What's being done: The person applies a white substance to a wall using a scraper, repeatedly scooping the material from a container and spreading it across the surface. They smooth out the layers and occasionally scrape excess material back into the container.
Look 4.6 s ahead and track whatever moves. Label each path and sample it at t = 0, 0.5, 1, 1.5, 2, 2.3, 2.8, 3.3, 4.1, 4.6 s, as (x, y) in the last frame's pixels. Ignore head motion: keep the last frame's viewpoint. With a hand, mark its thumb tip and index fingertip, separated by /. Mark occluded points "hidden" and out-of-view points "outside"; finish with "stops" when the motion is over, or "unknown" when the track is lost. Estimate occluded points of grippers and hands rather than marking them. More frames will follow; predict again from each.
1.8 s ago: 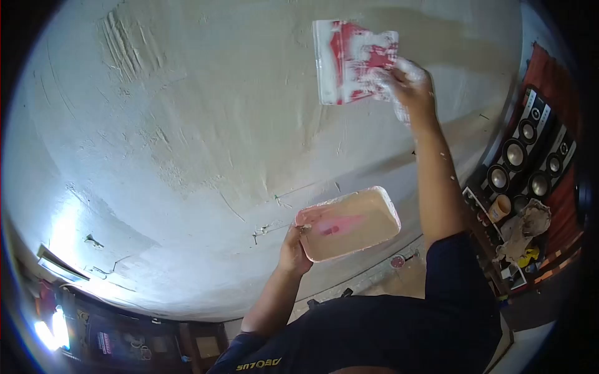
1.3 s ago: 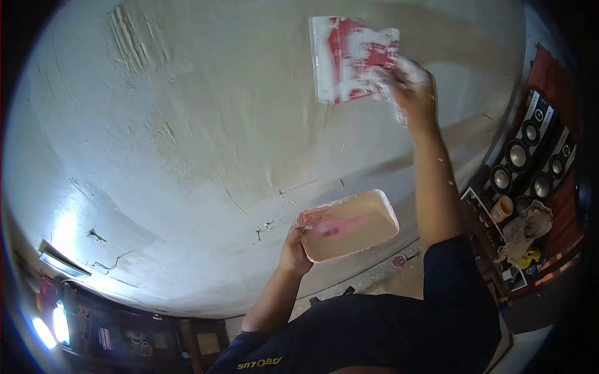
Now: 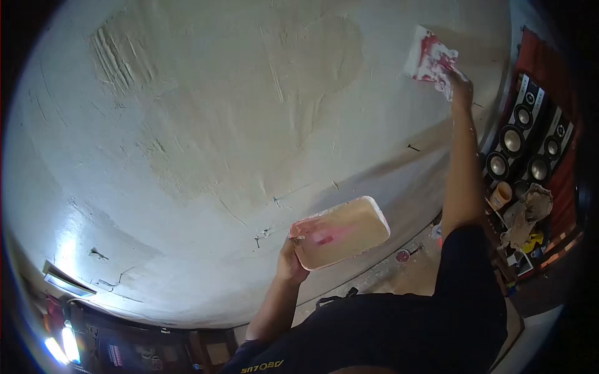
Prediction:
red plastic scraper: (431, 60) (259, 91) (386, 76) (417, 86) (301, 126) (425, 124) (377, 226) (364, 244) (366, 251) (379, 232)
pink rectangular container of putty: (340, 233) (345, 232) (341, 233) (336, 239) (343, 241) (340, 242) (346, 241) (356, 251) (361, 246) (360, 239)
left hand: (299, 240)/(311, 222) (306, 231)/(319, 218) (301, 234)/(314, 221) (296, 243)/(310, 229) (305, 244)/(316, 230) (303, 245)/(315, 232) (315, 234)/(325, 225) (330, 237)/(341, 229) (332, 231)/(343, 225) (328, 221)/(342, 217)
right hand: (441, 67)/(439, 63) (296, 99)/(302, 92) (402, 95)/(402, 83) (427, 97)/(428, 90) (332, 132)/(340, 126) (431, 140)/(427, 137) (391, 227)/(390, 225) (380, 245)/(383, 239) (383, 251)/(382, 245) (404, 232)/(396, 223)

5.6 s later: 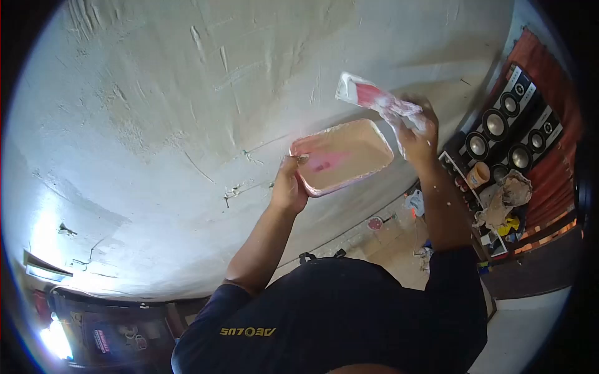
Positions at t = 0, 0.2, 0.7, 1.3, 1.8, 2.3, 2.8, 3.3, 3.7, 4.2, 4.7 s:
red plastic scraper: (376, 98) (345, 68) (348, 68) (342, 69) (365, 65) (409, 81) (385, 134) (343, 194) (345, 193) (354, 160) (361, 84)
pink rectangular container of putty: (341, 157) (339, 160) (333, 189) (327, 197) (326, 194) (321, 202) (323, 207) (318, 212) (319, 208) (319, 208) (305, 217)
left hand: (299, 154)/(314, 144) (291, 160)/(308, 149) (290, 186)/(303, 176) (284, 199)/(300, 187) (284, 195)/(300, 185) (281, 207)/(294, 193) (285, 211)/(297, 195) (286, 209)/(298, 194) (287, 202)/(302, 192) (288, 211)/(296, 197) (271, 222)/(279, 210)
right hand: (390, 113)/(393, 104) (362, 83)/(362, 82) (370, 80)/(367, 75) (366, 78)/(366, 78) (382, 75)/(380, 72) (419, 97)/(416, 95) (392, 146)/(385, 138) (367, 199)/(362, 179) (362, 196)/(371, 176) (370, 161)/(370, 155) (375, 89)/(376, 83)

